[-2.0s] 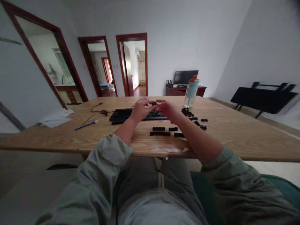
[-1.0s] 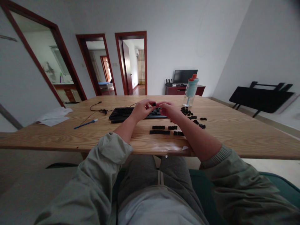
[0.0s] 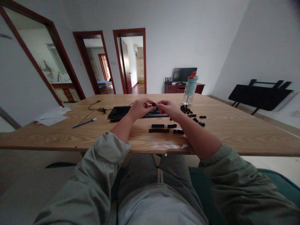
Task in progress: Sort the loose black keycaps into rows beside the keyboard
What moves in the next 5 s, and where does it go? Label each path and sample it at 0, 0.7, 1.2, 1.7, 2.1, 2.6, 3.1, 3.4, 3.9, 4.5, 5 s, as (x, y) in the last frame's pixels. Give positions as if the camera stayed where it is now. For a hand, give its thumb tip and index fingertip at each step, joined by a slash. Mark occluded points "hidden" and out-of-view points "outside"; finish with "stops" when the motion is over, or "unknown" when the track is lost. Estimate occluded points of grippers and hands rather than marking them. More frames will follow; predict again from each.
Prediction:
small black keycap: (154, 104) (132, 115) (120, 120) (120, 120) (122, 121) (121, 120) stops
black spacebar keycap: (117, 120) (102, 122) (95, 124) stops
small black keycap: (204, 117) (204, 117) (204, 117) (204, 117) (204, 117) (204, 116) (201, 109) (201, 108) (201, 115) hidden hidden
small black keycap: (201, 117) (201, 117) (201, 117) (201, 117) (201, 117) (201, 117) (201, 117) (201, 117) (201, 117) (201, 117) (198, 111)
left hand: (155, 107)/(154, 103) (104, 122)/(103, 122) (119, 121)/(121, 119) (118, 120)/(120, 120) (122, 122)/(121, 121) (123, 121)/(123, 121) (134, 108)/(134, 108) (147, 111)/(147, 111) (143, 111)/(142, 111) stops
right hand: (155, 105)/(156, 106) (205, 103)/(203, 105) (190, 114)/(191, 114) (203, 112)/(201, 112) (205, 117)/(202, 115) (202, 119)/(201, 118) (199, 107)/(196, 109) (199, 106)/(197, 108) (199, 112)/(198, 113) (200, 118)/(201, 118) (197, 110)/(196, 112)

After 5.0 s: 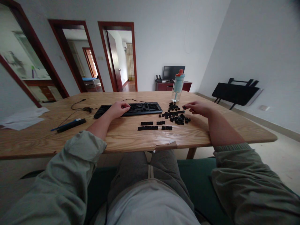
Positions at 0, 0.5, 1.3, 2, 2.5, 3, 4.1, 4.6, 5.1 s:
small black keycap: (184, 108) (186, 107) (157, 115) (155, 122) (159, 120) (158, 122) stops
left hand: (131, 108)/(130, 109) (131, 108)/(131, 108) (144, 114)/(144, 113) (149, 119)/(149, 119) (157, 124)/(158, 124) (154, 123)/(156, 123) stops
right hand: (184, 107)/(183, 109) (186, 106)/(184, 108) (157, 115)/(158, 116) (157, 122)/(157, 122) (161, 120)/(161, 120) (161, 122)/(160, 123) (163, 122)/(163, 121) (165, 124)/(163, 123) (162, 123)/(160, 123)

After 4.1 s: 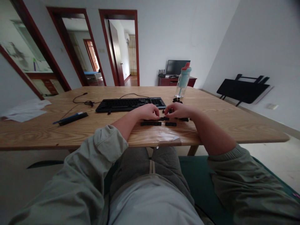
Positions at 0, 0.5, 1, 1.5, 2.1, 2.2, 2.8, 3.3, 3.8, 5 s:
left hand: (157, 119)/(158, 119) (157, 119)/(158, 119) (157, 119)/(159, 119) (157, 119)/(158, 119) (156, 111)/(155, 112) (154, 110)/(153, 110) (155, 117)/(154, 117) (155, 119)/(154, 119) (152, 111)/(150, 112) (135, 105)/(133, 107)
right hand: (167, 117)/(166, 117) (168, 120)/(166, 118) (165, 119)/(163, 119) (167, 118)/(165, 117) (170, 118)/(168, 118) (171, 119)/(169, 118) (168, 112)/(166, 112) (187, 96)/(185, 97) (187, 105)/(184, 104) (183, 101)/(180, 99)

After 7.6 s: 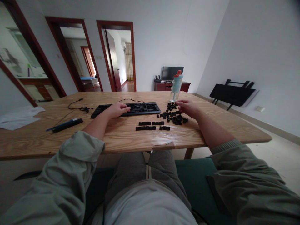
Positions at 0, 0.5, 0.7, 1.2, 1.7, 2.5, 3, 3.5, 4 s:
small black keycap: (175, 104) (183, 104) (187, 109) (183, 110) hidden hidden hidden hidden hidden
right hand: (175, 102)/(175, 104) (183, 103)/(183, 105) (187, 108)/(187, 109) (183, 107)/(181, 106) (174, 106)/(173, 109) (175, 109)/(174, 110) (175, 107)/(174, 105) (176, 108)/(174, 108) (175, 111)/(172, 110)

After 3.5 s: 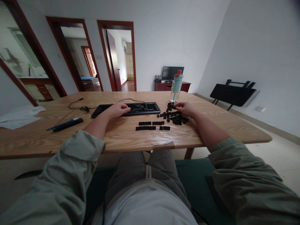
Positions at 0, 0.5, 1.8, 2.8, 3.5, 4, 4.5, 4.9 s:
long black keycap: hidden (174, 110) (180, 101) (134, 91) (138, 97) (135, 105) (136, 107) (136, 107)
left hand: (131, 110)/(129, 113) (131, 110)/(129, 113) (131, 110)/(129, 113) (133, 88)/(134, 90) (137, 101)/(139, 97) (136, 106)/(137, 106) (135, 108)/(137, 107) (134, 109)/(137, 108)
right hand: (176, 108)/(174, 108) (175, 111)/(172, 110) (180, 101)/(176, 103) (132, 92)/(134, 97) (177, 94)/(177, 93) (189, 102)/(189, 101) stops

